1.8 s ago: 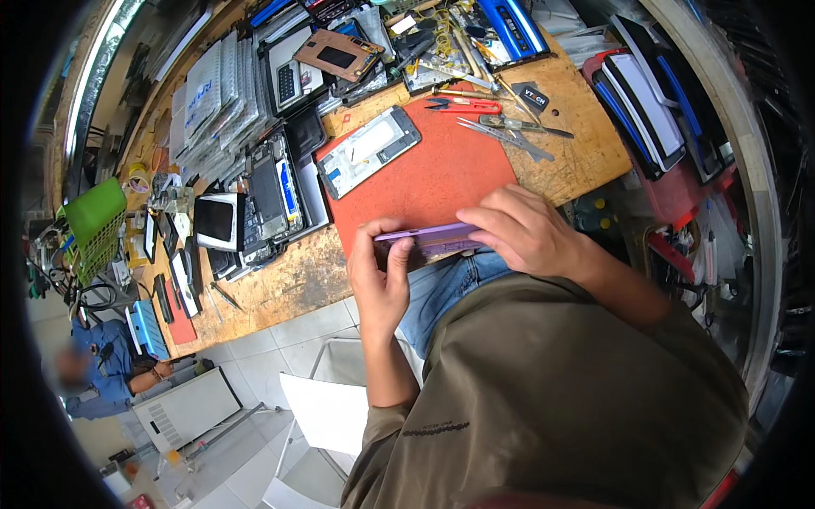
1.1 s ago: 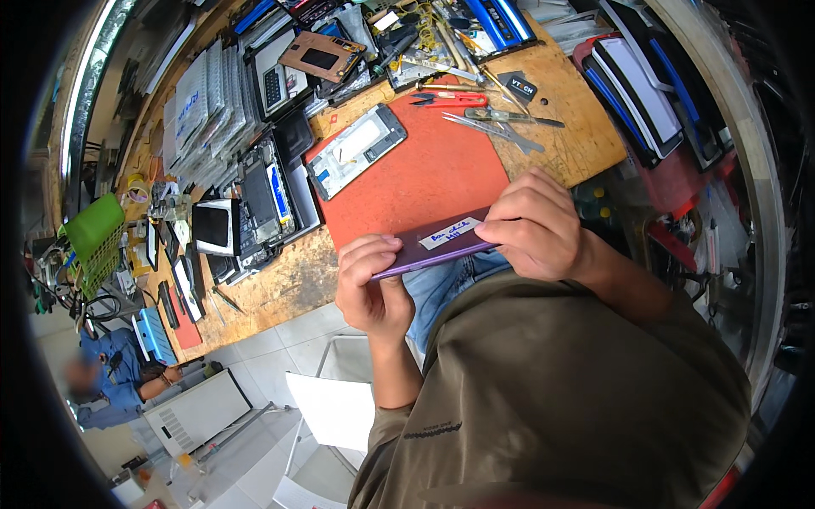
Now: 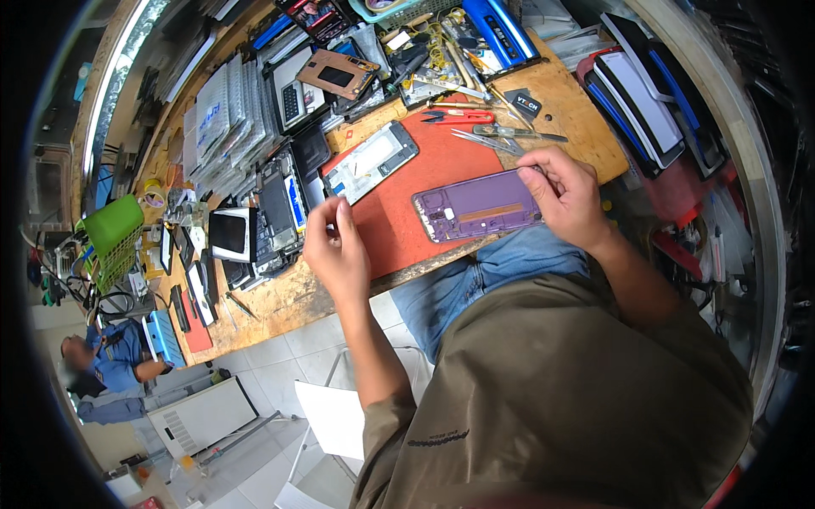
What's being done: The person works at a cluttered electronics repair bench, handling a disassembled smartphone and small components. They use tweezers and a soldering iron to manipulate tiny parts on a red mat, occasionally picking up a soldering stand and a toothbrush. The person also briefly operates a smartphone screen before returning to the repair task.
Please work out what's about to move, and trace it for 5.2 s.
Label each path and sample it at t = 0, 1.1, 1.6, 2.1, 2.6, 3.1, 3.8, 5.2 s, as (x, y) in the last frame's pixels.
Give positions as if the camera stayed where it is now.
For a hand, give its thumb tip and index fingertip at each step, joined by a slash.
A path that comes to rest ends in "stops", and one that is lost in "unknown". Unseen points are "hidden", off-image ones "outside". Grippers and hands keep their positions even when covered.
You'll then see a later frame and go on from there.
purple phone back cover: (478, 206) (404, 159) stops
dark iridescent smartphone with white label: hidden hidden hidden hidden hidden (145, 439) (145, 439) (171, 375)
small gold flex cable: hidden (406, 262) (471, 256) hidden hidden hidden hidden hidden
left hand: (341, 206)/(342, 206) (392, 261)/(375, 247) (459, 244)/(450, 232) (456, 242)/(453, 238) (456, 237)/(451, 234) (455, 239)/(447, 234) (472, 249)/(456, 240) (210, 384)/(202, 367)
right hand: (519, 175)/(521, 168) (480, 161)/(472, 136) (470, 241)/(471, 241) (465, 231)/(469, 236) (467, 228)/(468, 229) (467, 217)/(471, 222) (475, 224)/(479, 225) (468, 226)/(473, 227)

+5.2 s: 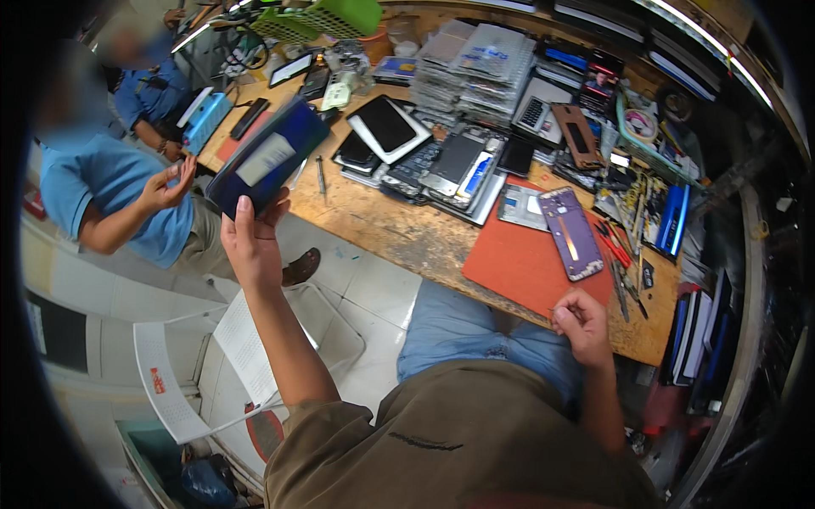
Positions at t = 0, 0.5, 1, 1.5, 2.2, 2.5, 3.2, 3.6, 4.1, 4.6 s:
dark iridescent smartphone with white label: (267, 158) (532, 250) (533, 230) (530, 246) (527, 249) (525, 249) stops
left hand: (240, 201)/(246, 180) (481, 225)/(489, 203) (489, 212)/(494, 185) (463, 198)/(525, 201) (465, 192)/(531, 212) stops
right hand: (556, 310)/(556, 314) (573, 281)/(567, 283) (589, 271)/(586, 271) (584, 275)/(581, 277) (523, 332)/(526, 325) (523, 335)/(526, 329) (525, 336)/(529, 332) (528, 336)/(531, 331) (515, 337)/(516, 331) (524, 340)/(527, 335)

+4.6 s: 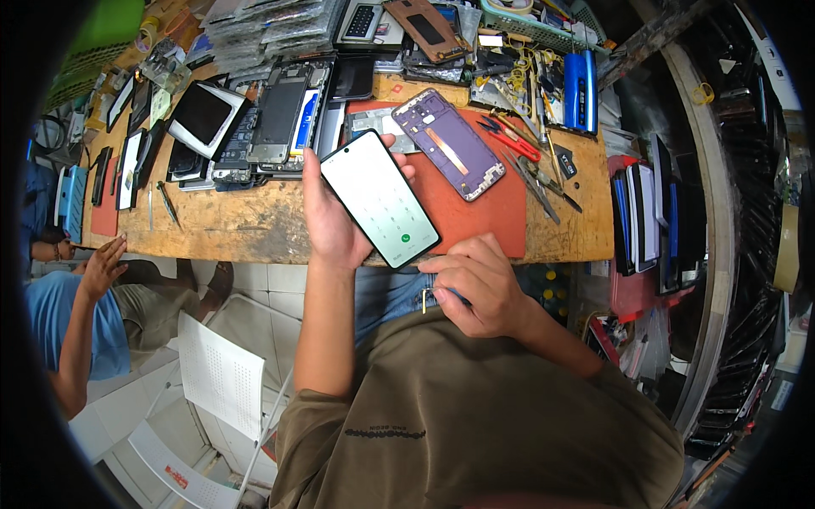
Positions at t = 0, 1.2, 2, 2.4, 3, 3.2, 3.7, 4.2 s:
dark iridescent smartphone with white label: (379, 199) (378, 201) (423, 188) (433, 190) (530, 92) stops
small gold flex cable: (424, 296) (421, 276) (482, 228) (524, 199) hidden hidden hidden (433, 253)
left hand: (299, 150)/(387, 138) (294, 157)/(379, 132) (396, 170)/(388, 140) (407, 167)/(397, 144) (519, 75)/(509, 68) (510, 110)/(502, 92) (470, 229)/(466, 222) (422, 254)/(421, 252)
right hand: (439, 288)/(440, 283) (436, 262)/(440, 258) (495, 224)/(489, 222) (533, 204)/(524, 200) (540, 206)/(533, 204) (517, 210)/(516, 208) (485, 228)/(487, 225) (444, 255)/(444, 250)

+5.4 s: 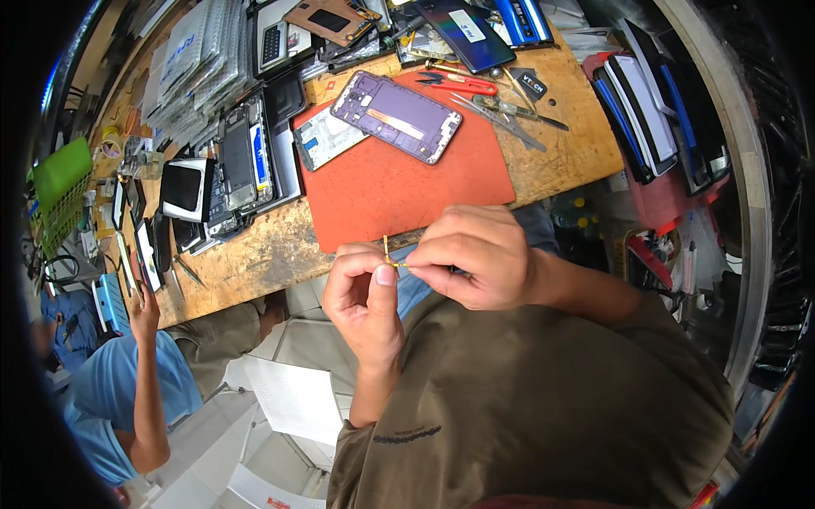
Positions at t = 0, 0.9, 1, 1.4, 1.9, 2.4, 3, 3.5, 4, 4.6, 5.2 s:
small gold flex cable: (388, 258) (379, 249) (380, 247) (387, 248) (389, 246) (391, 243) (388, 247) (383, 245) (375, 224) (366, 202) (366, 198)
left hand: (389, 262)/(385, 267) (398, 261)/(389, 259) (398, 259)/(390, 256) (400, 254)/(395, 249) (399, 253)/(397, 246) (401, 255)/(399, 241) (394, 258)/(393, 256) (389, 254)/(385, 253) (378, 234)/(374, 240) (348, 213)/(342, 224) (364, 218)/(370, 203)
right hand: (416, 264)/(416, 258) (411, 260)/(408, 253) (411, 257)/(410, 251) (411, 250)/(412, 240) (414, 248)/(417, 240) (416, 244)/(421, 235) (417, 256)/(415, 245) (414, 250)/(415, 242) (420, 230)/(418, 222) (432, 212)/(431, 204) (432, 217)/(430, 208)

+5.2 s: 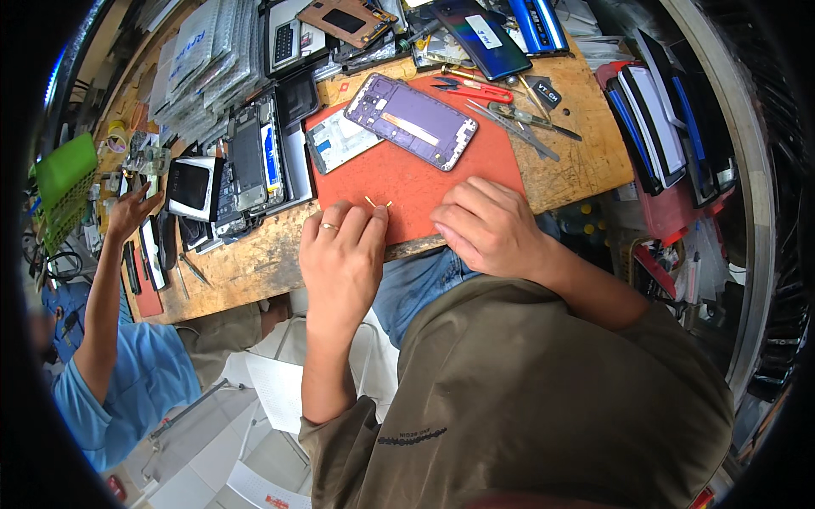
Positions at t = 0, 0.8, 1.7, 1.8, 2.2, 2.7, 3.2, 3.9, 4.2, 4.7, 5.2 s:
metal tweezers: (516, 129) (516, 129) (516, 129) (516, 129) (523, 121) (518, 187) (541, 179) (552, 192) (541, 193) (517, 192) (510, 192)
left hand: (375, 226)/(382, 211) (372, 218)/(369, 211) (317, 278)/(324, 277) (311, 280)/(311, 279) (247, 255)/(243, 252) (149, 172)/(144, 174) (143, 199)/(140, 195) (133, 139)/(127, 140) (156, 80)/(155, 77) (136, 45)/(133, 56) (128, 56)/(123, 62)
right hand: (444, 228)/(443, 219) (445, 230)/(442, 221) (455, 223)/(457, 211) (503, 182)/(508, 168) (551, 140)/(549, 131) (513, 186)/(517, 179) (537, 175)/(530, 156) (545, 173)/(550, 156) (536, 170)/(538, 152) (514, 170)/(511, 158) (500, 177)/(498, 164)

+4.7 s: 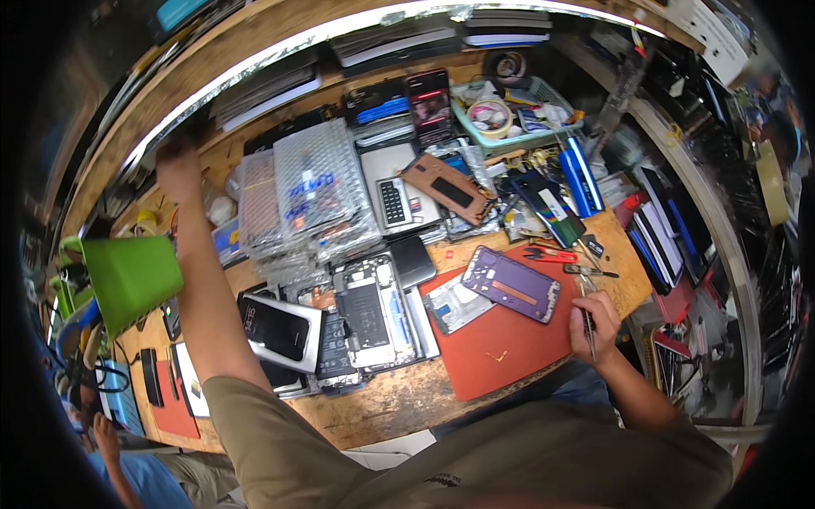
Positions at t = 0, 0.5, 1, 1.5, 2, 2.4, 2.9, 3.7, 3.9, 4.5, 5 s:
metal tweezers: (588, 326) (591, 325) (594, 322) (607, 311) (593, 371) (584, 374) (576, 369) (561, 376) (552, 374) stops
small round flux tin: hidden hidden (334, 350) (479, 370) (491, 369) (496, 369) (500, 367) (492, 393) (496, 392) stops
left hand: (185, 132)/(178, 143) (173, 141)/(165, 144) (337, 349)/(312, 340) (484, 378)/(468, 365) (489, 371)/(480, 364) (490, 371)/(485, 364) (496, 372)/(487, 362) (497, 404)/(479, 389) (503, 402)/(486, 386) (505, 400)/(486, 384) (508, 397)/(492, 381)
right hand: (576, 308)/(576, 301) (568, 316)/(569, 308) (559, 318)/(566, 293) (572, 314)/(568, 305) (546, 373)/(551, 363) (540, 373)/(546, 364) (537, 368)/(541, 359) (527, 369)/(532, 366) (525, 374)/(527, 370) stops

